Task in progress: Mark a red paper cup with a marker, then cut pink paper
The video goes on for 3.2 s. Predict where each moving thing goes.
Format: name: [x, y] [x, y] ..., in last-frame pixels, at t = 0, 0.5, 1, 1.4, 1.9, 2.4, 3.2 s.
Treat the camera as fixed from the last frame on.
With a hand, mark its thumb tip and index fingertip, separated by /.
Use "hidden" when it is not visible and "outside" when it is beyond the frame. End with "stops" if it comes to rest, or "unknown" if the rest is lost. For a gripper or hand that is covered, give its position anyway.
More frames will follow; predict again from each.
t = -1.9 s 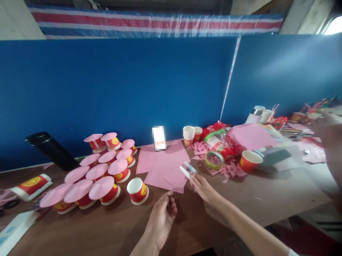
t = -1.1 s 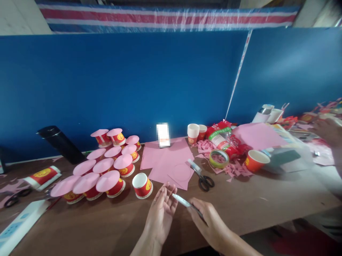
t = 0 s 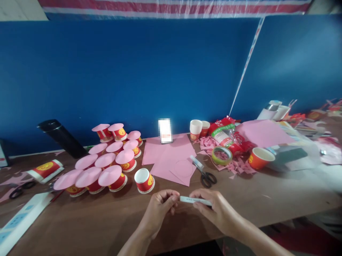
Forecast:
white marker pen: [194, 201] [202, 179] [199, 161] [205, 160] stops
small pink paper with traced circle: [182, 169] [182, 169] [182, 169] [182, 169] [191, 166] stops
left hand: [177, 194]/[179, 196] [181, 197]/[177, 183] [185, 193]/[183, 181] [180, 192]/[181, 181] [174, 188]/[175, 176] [172, 190]/[176, 179] [184, 190]/[177, 177]
right hand: [196, 203]/[191, 202] [204, 181]/[200, 178] [198, 170]/[192, 163] [192, 175]/[191, 173] [184, 193]/[179, 180] [184, 191]/[180, 188] [194, 189]/[189, 182]

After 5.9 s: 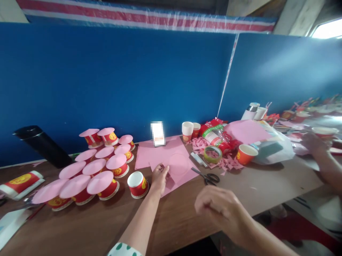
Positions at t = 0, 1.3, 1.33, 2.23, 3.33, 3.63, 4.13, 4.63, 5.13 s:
black-handled scissors: [207, 177] hidden hidden [187, 159] [186, 158] [185, 158] [181, 162] stops
small pink paper with traced circle: [177, 166] [176, 169] [175, 169] [170, 169] [173, 164] [172, 164] [161, 159] [165, 160] [166, 161]
left hand: [170, 165]/[168, 164] [168, 165]/[167, 164] [168, 165]/[167, 164] [164, 164]/[162, 163] [171, 166]/[171, 165] [169, 165]/[170, 165] [162, 161]/[162, 163] [164, 162]/[164, 164] [165, 162]/[166, 165]

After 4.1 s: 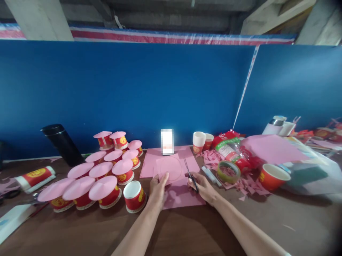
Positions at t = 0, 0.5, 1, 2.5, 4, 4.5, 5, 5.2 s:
right hand: [188, 180]/[185, 176] [188, 182]/[186, 183] [187, 182]/[188, 185] [186, 183]/[185, 181] [187, 182]/[188, 184] stops

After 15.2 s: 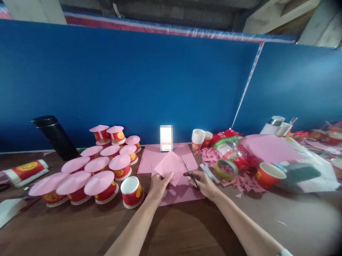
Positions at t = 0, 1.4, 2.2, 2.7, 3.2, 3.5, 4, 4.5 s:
black-handled scissors: [190, 175] [191, 176] [198, 171] [202, 164] [199, 166] [198, 167] [195, 168] [195, 168]
left hand: [173, 172]/[172, 178] [170, 170]/[170, 175] [171, 171]/[170, 171] [172, 172]/[171, 175] [172, 173]/[169, 176] [173, 174]/[171, 175] [170, 175]/[168, 178] [171, 176]/[168, 179]
right hand: [188, 178]/[184, 176] [187, 179]/[185, 177] [193, 169]/[191, 167] [198, 165]/[200, 159] [196, 168]/[199, 157] [195, 169]/[200, 158] [193, 172]/[197, 161] [193, 174]/[196, 162]

